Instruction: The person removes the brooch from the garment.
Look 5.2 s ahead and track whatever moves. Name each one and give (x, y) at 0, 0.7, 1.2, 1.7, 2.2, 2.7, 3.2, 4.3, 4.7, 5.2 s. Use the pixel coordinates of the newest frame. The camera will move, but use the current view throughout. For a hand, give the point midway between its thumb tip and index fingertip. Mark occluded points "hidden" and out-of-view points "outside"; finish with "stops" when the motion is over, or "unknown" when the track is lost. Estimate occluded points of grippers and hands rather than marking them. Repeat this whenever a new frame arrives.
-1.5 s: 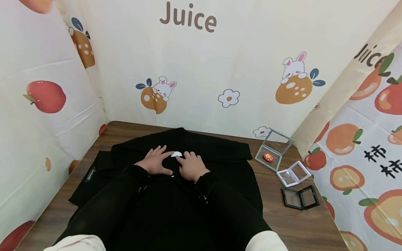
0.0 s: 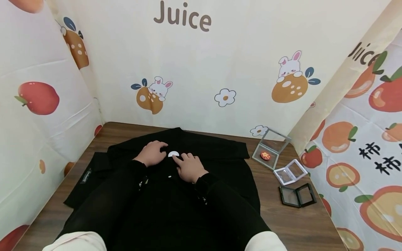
white round patterned badge: (173, 154) (174, 153) (174, 153) (173, 153) (170, 154) (166, 154) (167, 149) (186, 164) (190, 177) (191, 178)
left hand: (165, 150) (166, 154) (167, 154) (166, 154) (163, 154) (160, 153) (162, 147) (180, 166) (184, 179) (185, 179)
right hand: (173, 162) (173, 163) (173, 163) (173, 163) (173, 163) (173, 164) (174, 164) (190, 165) (196, 177) (196, 178)

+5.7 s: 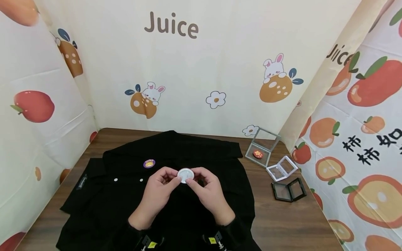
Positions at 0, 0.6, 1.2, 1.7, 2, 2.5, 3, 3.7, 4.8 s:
white round patterned badge: (185, 175) (188, 175) (187, 177) (188, 178) (187, 182) (189, 186) (190, 188) (192, 187) (216, 179)
left hand: (180, 178) (182, 178) (182, 179) (181, 180) (181, 184) (183, 188) (184, 189) (181, 185) (138, 171)
right hand: (187, 177) (188, 176) (188, 178) (188, 180) (190, 180) (189, 186) (188, 189) (190, 187) (214, 182)

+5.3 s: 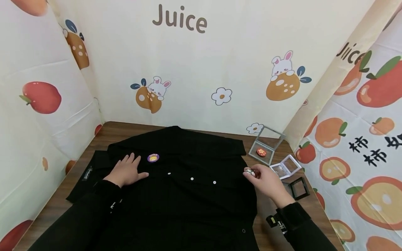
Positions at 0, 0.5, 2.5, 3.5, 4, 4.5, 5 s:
white round patterned badge: (249, 172) (276, 166) hidden hidden hidden (278, 170) (278, 170)
right hand: (248, 173) (276, 171) (278, 170) (282, 168) (282, 168) (251, 155) (182, 158)

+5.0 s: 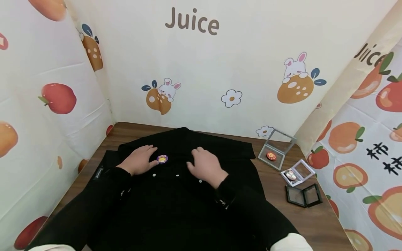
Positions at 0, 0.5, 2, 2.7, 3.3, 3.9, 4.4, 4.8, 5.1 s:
purple and yellow round badge: (162, 159) (162, 159) (160, 159) (162, 157) (163, 151) stops
right hand: (190, 159) (171, 159) (162, 163) (162, 159) (165, 153) (167, 155) (168, 158) (168, 159) (164, 159)

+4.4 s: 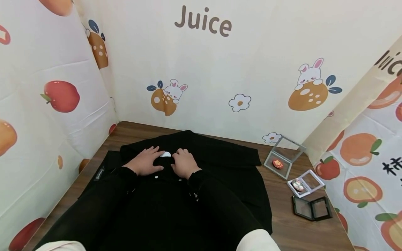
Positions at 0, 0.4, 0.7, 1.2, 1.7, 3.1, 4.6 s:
right hand: (172, 161) (172, 162) (167, 162) stops

